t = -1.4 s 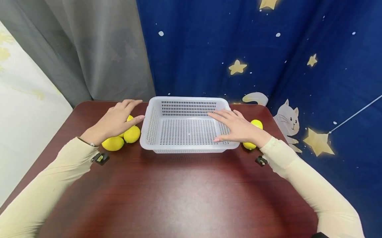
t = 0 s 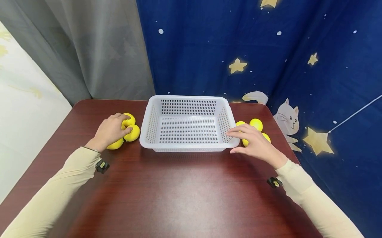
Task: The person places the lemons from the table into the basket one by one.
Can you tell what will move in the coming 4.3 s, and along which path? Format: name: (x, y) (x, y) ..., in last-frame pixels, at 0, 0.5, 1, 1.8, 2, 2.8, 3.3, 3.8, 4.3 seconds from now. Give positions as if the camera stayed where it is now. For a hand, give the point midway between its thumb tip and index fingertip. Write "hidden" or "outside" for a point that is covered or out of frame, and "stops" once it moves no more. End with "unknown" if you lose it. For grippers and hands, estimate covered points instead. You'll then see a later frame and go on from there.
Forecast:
yellow lemon: (132, 133) (132, 133) (132, 133) (132, 132) (132, 132) (132, 125) (130, 118) (130, 113) (132, 107)
left hand: (125, 124) (128, 128) (129, 130) (130, 132) (130, 132) (128, 125) (126, 118) (126, 112) (128, 106)

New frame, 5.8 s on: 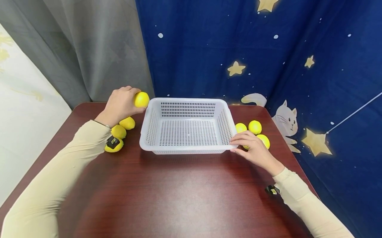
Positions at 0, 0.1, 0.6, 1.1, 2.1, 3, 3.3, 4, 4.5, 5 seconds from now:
yellow lemon: (141, 100) (142, 100) (150, 98) (158, 96) (177, 99) (190, 101) (195, 104) (206, 107) (208, 110) (211, 114)
left hand: (137, 100) (138, 100) (146, 97) (154, 95) (175, 98) (188, 101) (193, 104) (203, 107) (205, 110) (206, 115)

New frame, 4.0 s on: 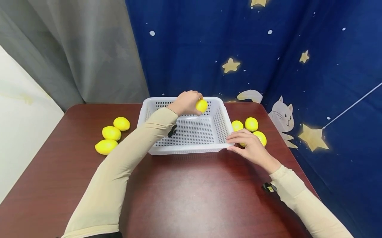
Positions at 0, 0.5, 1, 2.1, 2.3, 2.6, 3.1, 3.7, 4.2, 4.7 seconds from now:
yellow lemon: (201, 106) (204, 109) (207, 112) (210, 116) (210, 116) (211, 118) stops
left hand: (198, 105) (200, 108) (201, 113) (206, 117) (206, 118) (207, 119) (207, 120) (208, 119) (209, 113) (202, 107)

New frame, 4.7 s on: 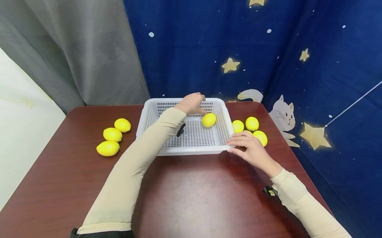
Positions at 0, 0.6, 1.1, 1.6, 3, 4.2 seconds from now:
left hand: (202, 107) (184, 105) (171, 106) (159, 105) (123, 114) (121, 124)

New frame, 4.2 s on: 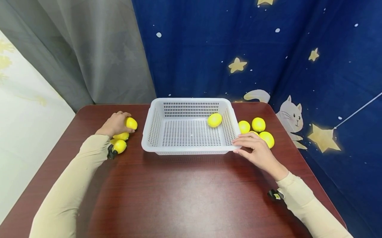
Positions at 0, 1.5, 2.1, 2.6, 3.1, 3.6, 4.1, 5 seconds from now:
yellow lemon: (130, 124) (132, 116) (138, 107) (144, 102) (152, 98) (163, 97) (172, 100) (189, 104)
left hand: (128, 123) (128, 115) (135, 107) (140, 102) (149, 99) (160, 97) (169, 99) (186, 104)

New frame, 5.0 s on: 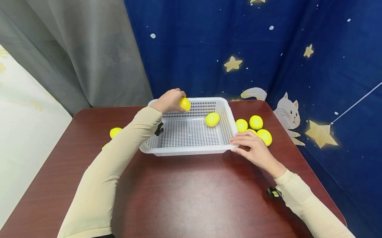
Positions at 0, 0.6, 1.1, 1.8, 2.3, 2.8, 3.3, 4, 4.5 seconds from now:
yellow lemon: (184, 104) (191, 108) (195, 112) (199, 116) (201, 118) (202, 120) stops
left hand: (182, 104) (188, 109) (192, 114) (195, 117) (197, 120) stops

